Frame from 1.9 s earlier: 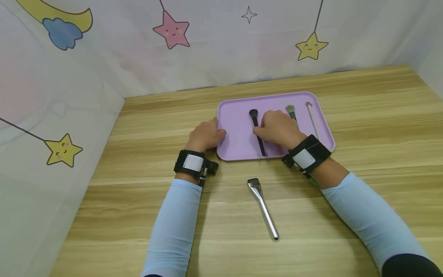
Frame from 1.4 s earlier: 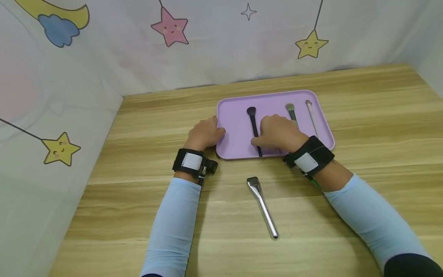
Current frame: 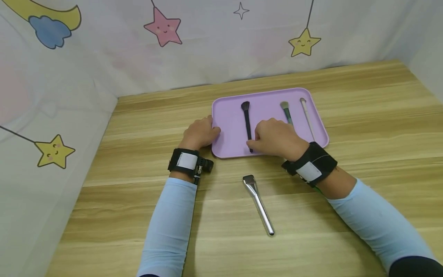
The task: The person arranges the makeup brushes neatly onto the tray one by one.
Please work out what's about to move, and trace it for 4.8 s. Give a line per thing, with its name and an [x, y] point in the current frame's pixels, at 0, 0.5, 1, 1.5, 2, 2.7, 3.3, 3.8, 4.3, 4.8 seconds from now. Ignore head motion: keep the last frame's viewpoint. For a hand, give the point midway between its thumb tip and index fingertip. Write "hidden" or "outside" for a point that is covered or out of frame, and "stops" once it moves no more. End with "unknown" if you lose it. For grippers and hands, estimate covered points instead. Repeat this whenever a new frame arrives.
right hand: [251, 147] [250, 150] [249, 154] [251, 158] [250, 163] [251, 167] [250, 174] [250, 180] [252, 184] [252, 187]

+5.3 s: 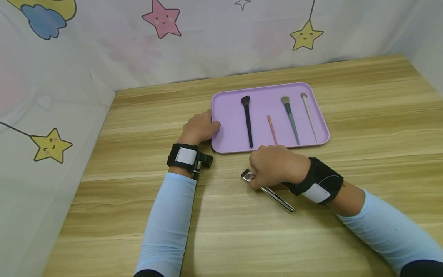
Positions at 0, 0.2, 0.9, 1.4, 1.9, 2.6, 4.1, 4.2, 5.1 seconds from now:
silver flat makeup brush: [268, 191] [268, 190] [265, 189] [265, 187] [262, 187] [255, 169] [241, 137] [242, 134] [238, 125]
right hand: [255, 181] [254, 181] [249, 182] [248, 182] [249, 180] [243, 165] [235, 138] [236, 134] [232, 125]

